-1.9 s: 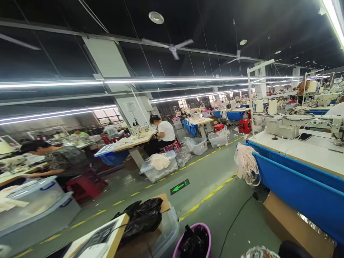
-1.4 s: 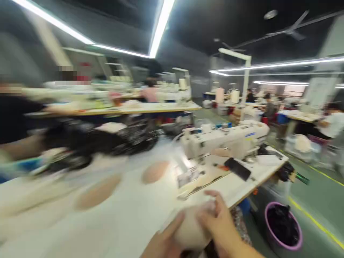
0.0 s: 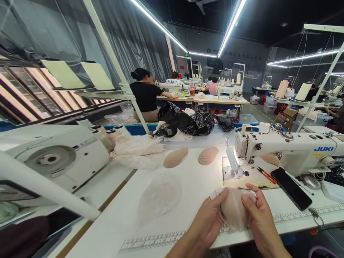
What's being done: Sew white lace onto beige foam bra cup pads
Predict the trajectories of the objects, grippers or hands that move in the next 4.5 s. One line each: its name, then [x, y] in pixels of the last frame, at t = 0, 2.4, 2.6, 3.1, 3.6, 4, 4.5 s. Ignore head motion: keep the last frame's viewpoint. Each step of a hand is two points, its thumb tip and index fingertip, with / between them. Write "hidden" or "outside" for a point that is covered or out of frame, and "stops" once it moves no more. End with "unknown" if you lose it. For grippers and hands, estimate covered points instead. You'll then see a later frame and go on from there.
lace-covered beige bra cup: [234, 208] hidden hidden hidden [240, 187] [235, 199] [236, 197]
right hand: [244, 194]/[246, 185] [239, 181]/[239, 183] unknown

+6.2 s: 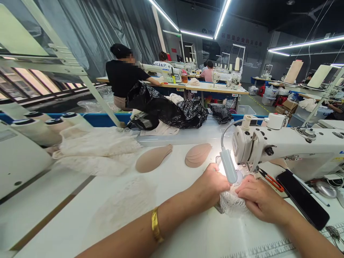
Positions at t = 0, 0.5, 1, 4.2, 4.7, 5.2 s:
lace-covered beige bra cup: [232, 195] [236, 189] [236, 189] [231, 184] [225, 179] [226, 176]
right hand: [247, 197]/[239, 205] [250, 184]/[243, 185] [251, 181]/[243, 180] [250, 180]/[243, 178] [245, 192]/[242, 198] [243, 184]/[237, 187]

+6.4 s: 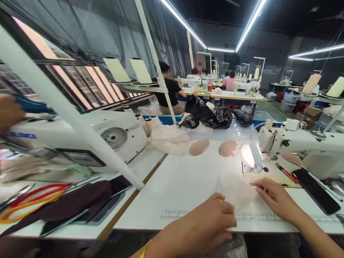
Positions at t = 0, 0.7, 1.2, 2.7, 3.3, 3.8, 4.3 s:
white lace piece: [238, 191] [243, 198] [231, 179] [237, 164] [237, 163] [237, 163] [240, 161]
beige foam bra cup pad: [228, 148] [228, 148] [229, 146] [238, 170] [240, 171] [240, 171] [242, 168]
left hand: [230, 224]/[233, 227] [240, 186]/[239, 183] [227, 148]/[230, 148] [232, 176]/[230, 180] [242, 177]/[242, 183] [243, 176]/[245, 181] unknown
right hand: [257, 188]/[252, 188] [248, 179]/[249, 186] [247, 172]/[248, 180] [251, 176]/[247, 181] [261, 178]/[252, 178] stops

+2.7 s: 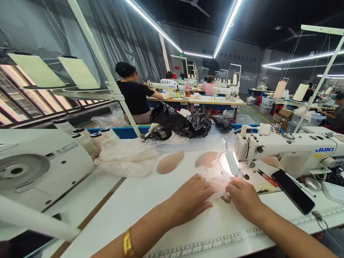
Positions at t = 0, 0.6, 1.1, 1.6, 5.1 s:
beige foam bra cup pad: [218, 185] [221, 184] [221, 184] [223, 180] [222, 180]
left hand: [211, 194]/[207, 200] [222, 191]/[223, 198] [224, 190]/[227, 195] unknown
right hand: [232, 189]/[228, 196] [243, 188]/[234, 191] [244, 188]/[233, 190] [244, 186]/[235, 187] unknown

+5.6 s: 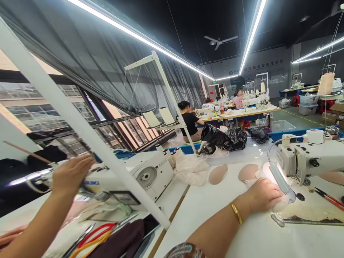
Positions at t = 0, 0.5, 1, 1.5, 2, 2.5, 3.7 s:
white lace piece: [262, 186] [262, 183] [262, 183] [262, 183] [263, 182] hidden [284, 252]
beige foam bra cup pad: [268, 192] [268, 189] [269, 190] [269, 188] [269, 187] hidden [284, 247]
left hand: [283, 201]/[280, 199] [278, 198]/[280, 201] [278, 198]/[278, 207] [281, 197]/[282, 202] [279, 193]/[282, 199] unknown

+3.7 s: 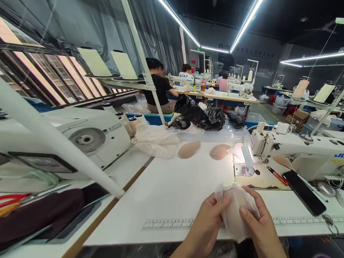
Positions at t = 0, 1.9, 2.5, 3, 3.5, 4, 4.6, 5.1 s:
white lace piece: [235, 211] [249, 194] [249, 198] [245, 190] [246, 186] [245, 180] [243, 175] [243, 173]
beige foam bra cup pad: [236, 208] [247, 184] [247, 186] [244, 179] [245, 177] [244, 174] stops
left hand: [234, 195]/[237, 192] [236, 191]/[241, 198] [232, 192]/[242, 199] unknown
right hand: [244, 205]/[244, 187] [254, 177]/[246, 181] [256, 179]/[248, 180] [257, 179]/[250, 182] [260, 179]/[254, 182] [261, 172]/[255, 171] [251, 178]/[248, 180] [251, 177]/[249, 180]

